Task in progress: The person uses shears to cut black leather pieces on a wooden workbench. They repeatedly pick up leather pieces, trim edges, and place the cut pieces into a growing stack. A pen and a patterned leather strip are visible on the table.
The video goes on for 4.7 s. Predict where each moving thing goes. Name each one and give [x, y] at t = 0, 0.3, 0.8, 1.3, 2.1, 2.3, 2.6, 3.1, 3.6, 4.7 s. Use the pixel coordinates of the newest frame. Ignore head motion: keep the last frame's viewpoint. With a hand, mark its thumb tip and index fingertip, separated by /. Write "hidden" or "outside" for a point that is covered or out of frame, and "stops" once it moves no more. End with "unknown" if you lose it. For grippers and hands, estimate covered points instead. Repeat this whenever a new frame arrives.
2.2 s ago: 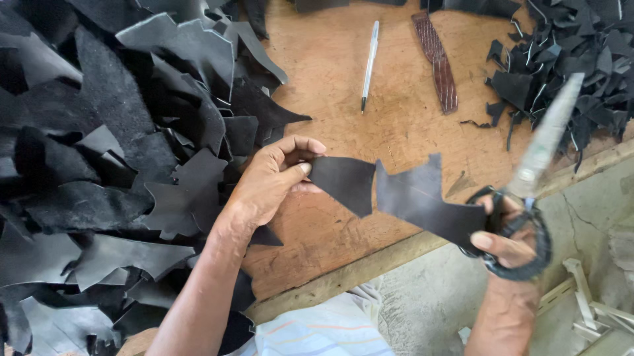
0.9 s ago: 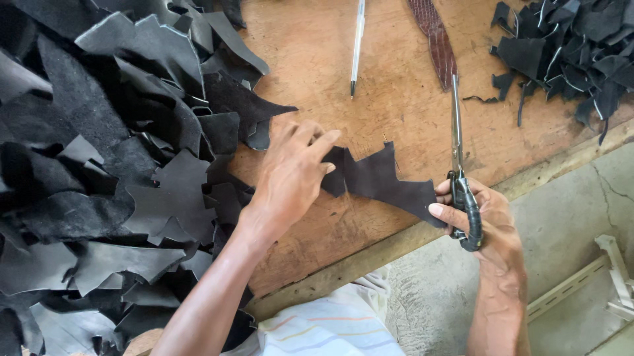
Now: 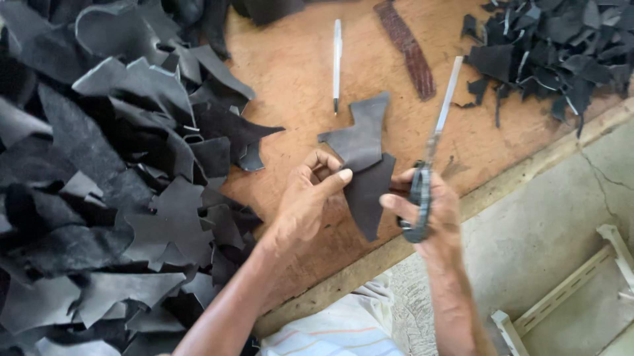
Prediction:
black-handled metal shears: [429, 158] [424, 151] [429, 151] [433, 151] [423, 151] [426, 153] [461, 168] [473, 171] [469, 174] [480, 178]
curved triangular black leather piece: [369, 195] [369, 201] [358, 199] [362, 204] [367, 211] [369, 209] [356, 191] [360, 188] [359, 189] [363, 192]
notched angular black leather piece: [359, 135] [368, 147] [353, 137] [310, 145] [334, 152] [332, 150] [323, 142] [323, 141] [326, 141] [330, 142]
left hand: [346, 176]/[335, 172] [347, 188]/[342, 157] [341, 165]/[335, 145] [334, 169]/[335, 158] [353, 190]/[350, 167] [353, 193]/[351, 169] [347, 183]/[344, 159] [351, 181]/[349, 164] [356, 181]/[350, 162] [356, 186]/[349, 157]
right hand: [386, 196]/[400, 178] [386, 188]/[400, 172] [396, 193]/[405, 177] [402, 199]/[410, 183] [399, 201]/[405, 181] [399, 198]/[408, 182] [434, 213]/[434, 196] [442, 217]/[447, 203] [439, 218]/[443, 204] [437, 220]/[450, 206]

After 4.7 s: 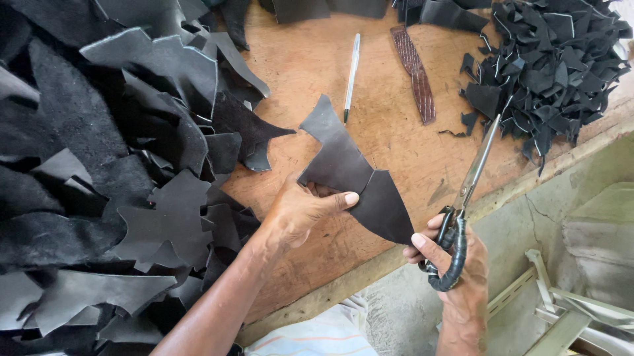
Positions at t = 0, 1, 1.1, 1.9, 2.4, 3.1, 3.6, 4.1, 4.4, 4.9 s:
black-handled metal shears: [462, 202] [470, 205] [470, 204] [475, 206] [467, 205] [429, 167] [434, 171] stops
curved triangular black leather piece: [381, 208] [387, 207] [389, 206] [388, 203] [384, 205] [318, 239] [318, 239] [314, 216] [318, 208] [300, 204]
notched angular black leather piece: [334, 151] [332, 153] [332, 153] [332, 150] [329, 150] [353, 203] [356, 194] stops
left hand: [354, 197]/[346, 168] [353, 199]/[348, 180] [351, 199]/[346, 180] [341, 183]/[344, 174] [348, 194]/[346, 177] [309, 204]/[325, 195] [306, 242]/[286, 196] [291, 207]/[294, 190] [284, 218]/[296, 199] [314, 259]/[315, 227]
right hand: [420, 237]/[431, 224] [430, 240]/[438, 225] [431, 240]/[439, 225] [427, 237]/[440, 226] [419, 238]/[431, 228] [415, 205]/[428, 199] [429, 197]/[444, 181] [370, 217]/[386, 179] [380, 216]/[388, 184] [359, 223]/[354, 194]

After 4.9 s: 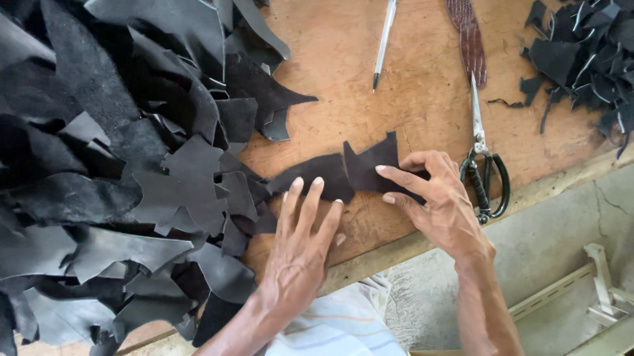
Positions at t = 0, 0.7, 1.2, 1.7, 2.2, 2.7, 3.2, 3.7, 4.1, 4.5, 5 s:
curved triangular black leather piece: [317, 177] [333, 169] [345, 176] [353, 156] [334, 149] [339, 141] [345, 144] [342, 142] [342, 142] [340, 142] [349, 148]
notched angular black leather piece: [379, 170] [396, 183] [414, 189] [435, 193] [428, 190] [417, 194] [413, 189] [411, 190] [411, 189] [410, 188] [414, 193]
left hand: [335, 235]/[338, 202] [319, 186]/[278, 134] [343, 181]/[329, 171] [325, 130]/[369, 124] [319, 133]/[361, 122] [336, 148]/[360, 130] [338, 151]/[357, 143] [337, 149]/[360, 132] [339, 148]/[360, 130] [339, 149]/[362, 131] [350, 167]/[366, 147]
right hand: [385, 202]/[382, 170] [385, 211]/[432, 146] [405, 192]/[410, 173] [437, 192]/[441, 169] [435, 191]/[438, 167] [420, 191]/[424, 164] [415, 186]/[417, 158] [413, 187]/[414, 158] [413, 186]/[415, 157] [412, 186]/[414, 156] [415, 193]/[418, 162]

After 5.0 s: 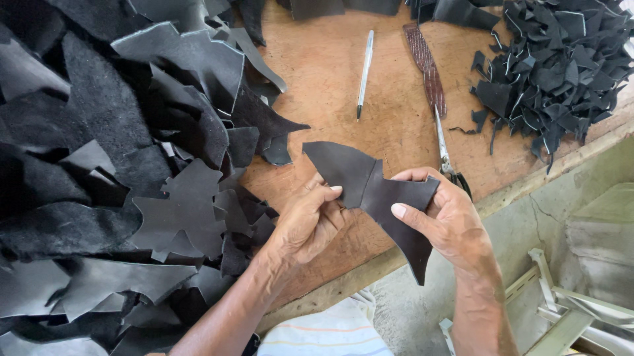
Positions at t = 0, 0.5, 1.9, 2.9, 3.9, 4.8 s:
curved triangular black leather piece: [344, 170] [346, 172] [308, 188] stops
notched angular black leather piece: [399, 209] [402, 211] [369, 203] [370, 211] [368, 211] [365, 204]
left hand: [337, 187]/[350, 169] [344, 191]/[351, 175] [332, 217]/[334, 255] [289, 229]/[319, 196] [323, 251]/[331, 214] [327, 255]/[330, 214]
right hand: [396, 209]/[396, 181] [398, 210]/[398, 182] [361, 205]/[366, 176] [357, 208]/[367, 179] [355, 209]/[369, 181] [368, 225]/[372, 207]

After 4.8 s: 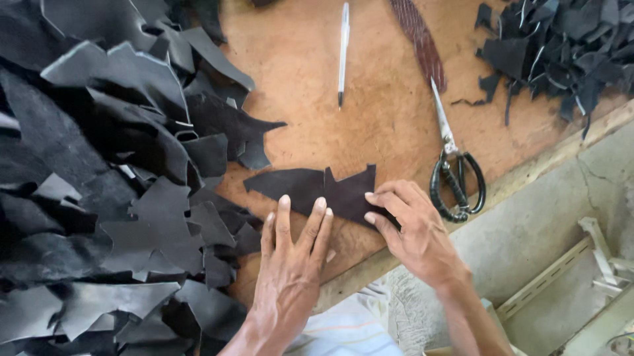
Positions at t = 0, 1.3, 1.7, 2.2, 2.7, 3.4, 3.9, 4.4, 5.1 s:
curved triangular black leather piece: [293, 186] [293, 186] [293, 186] [293, 186] [293, 186] [293, 186] [293, 186] [306, 191] [325, 182]
notched angular black leather piece: [359, 198] [363, 210] stops
reddish-brown patterned leather strip: [420, 40] [315, 193] [315, 192] [319, 191] [321, 193] [317, 190] [347, 114] [352, 103] [352, 103]
left hand: [328, 253]/[327, 210] [325, 251]/[322, 212] [328, 250]/[324, 213] [332, 253]/[328, 215] [336, 255]/[331, 215] [333, 253]/[334, 216] [331, 250]/[331, 214] [296, 212]/[285, 172] [314, 180]/[316, 164]
right hand: [370, 218]/[371, 198] [344, 194]/[344, 180] [345, 200]/[344, 180] [351, 204]/[345, 183] [350, 209]/[346, 186] [346, 203]/[351, 183] [367, 138]/[372, 128] [342, 226]/[348, 168] [357, 214]/[357, 173]

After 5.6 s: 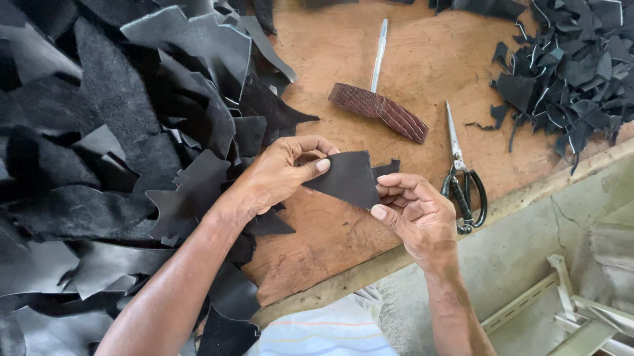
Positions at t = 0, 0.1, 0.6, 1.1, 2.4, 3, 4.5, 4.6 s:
curved triangular black leather piece: [346, 178] [346, 178] [348, 175] [347, 173] [353, 160] [349, 163] [358, 191] [359, 192]
left hand: [332, 166]/[336, 165] [332, 166]/[338, 166] [331, 161]/[343, 159] [330, 160]/[342, 157] [337, 163]/[340, 149] [334, 164]/[327, 145] [353, 201]/[358, 170] [352, 200]/[358, 172]
right hand: [375, 210]/[383, 181] [375, 209]/[383, 180] [381, 201]/[385, 175] [379, 201]/[384, 174] [384, 196]/[390, 172] [382, 198]/[385, 177] [453, 208]/[473, 189] [453, 209]/[474, 192]

